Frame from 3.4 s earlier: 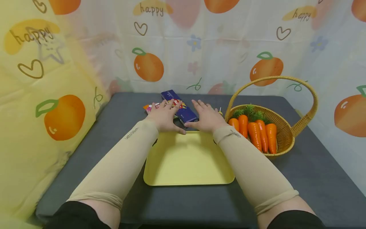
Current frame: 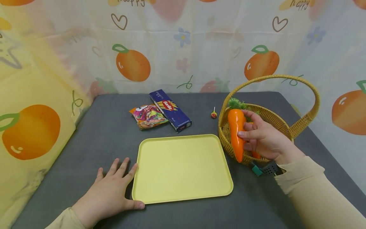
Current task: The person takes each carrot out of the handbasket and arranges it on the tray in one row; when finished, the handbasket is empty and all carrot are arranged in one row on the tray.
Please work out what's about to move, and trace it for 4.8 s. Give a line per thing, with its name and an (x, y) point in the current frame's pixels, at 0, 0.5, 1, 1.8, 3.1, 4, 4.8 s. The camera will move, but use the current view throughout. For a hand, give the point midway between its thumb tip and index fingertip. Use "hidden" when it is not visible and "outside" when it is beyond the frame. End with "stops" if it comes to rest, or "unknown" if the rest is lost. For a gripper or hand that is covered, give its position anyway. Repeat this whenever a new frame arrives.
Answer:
orange toy carrot: (237, 133) (204, 152) (160, 161) (146, 171) (143, 172) stops
right hand: (233, 122) (201, 141) (157, 150) (142, 158) (207, 108) (260, 104) (243, 104)

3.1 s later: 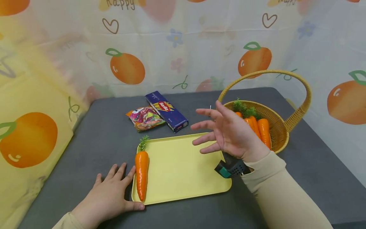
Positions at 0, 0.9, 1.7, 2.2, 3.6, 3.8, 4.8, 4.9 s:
orange toy carrot: (238, 116) (238, 116) (228, 123) (227, 123) (228, 122) (220, 134) (162, 167) (161, 167)
right hand: (200, 107) (254, 100) (237, 101) (230, 105) (224, 110) (216, 121) (155, 154) (154, 154)

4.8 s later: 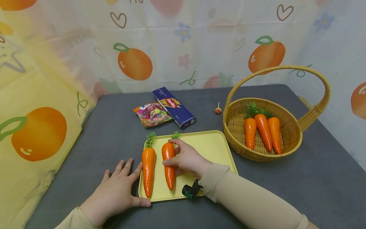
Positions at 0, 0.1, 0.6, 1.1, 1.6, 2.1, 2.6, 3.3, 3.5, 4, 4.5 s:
orange toy carrot: (250, 132) (250, 132) (250, 132) (250, 132) (250, 132) (250, 132) (250, 132) (245, 130) (240, 129) (235, 126) (235, 125)
right hand: (162, 151) (161, 151) (162, 152) (170, 145) (203, 115) (267, 101) (271, 106) (254, 105) (247, 104) (235, 109) (232, 116)

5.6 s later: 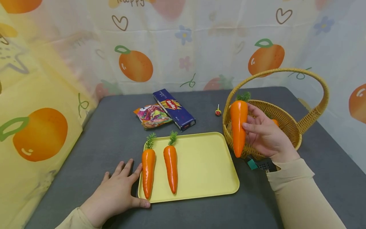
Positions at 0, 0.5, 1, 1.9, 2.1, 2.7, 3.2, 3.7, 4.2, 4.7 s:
orange toy carrot: (238, 126) (205, 151) (186, 165) stops
orange toy carrot: (258, 133) (258, 133) (258, 133) (258, 133) (258, 133) (258, 133) (258, 133) (251, 135) (242, 134) (234, 131)
right hand: (235, 113) (202, 137) (181, 152) (182, 151) (188, 146) (241, 114) (264, 104) (255, 110) (242, 117) (230, 124)

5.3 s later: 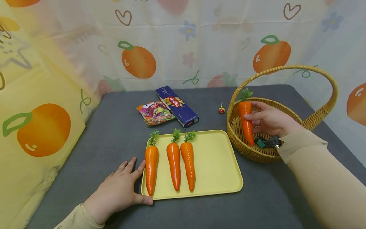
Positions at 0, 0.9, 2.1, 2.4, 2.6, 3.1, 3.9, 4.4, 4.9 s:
orange toy carrot: (246, 121) (232, 143) (205, 162) (206, 163) stops
orange toy carrot: (280, 133) (280, 133) (280, 133) (280, 133) (280, 133) (280, 133) (280, 133) (280, 133) (264, 132)
right hand: (240, 109) (225, 127) (197, 151) (198, 152) (200, 152) (210, 142) (278, 99) (292, 103) (260, 114)

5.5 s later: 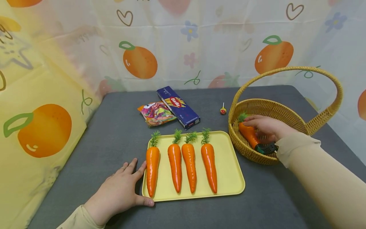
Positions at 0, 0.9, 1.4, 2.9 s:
orange toy carrot: (250, 135) (250, 125) (264, 115) hidden
right hand: (240, 122) (242, 111) (262, 99) unknown

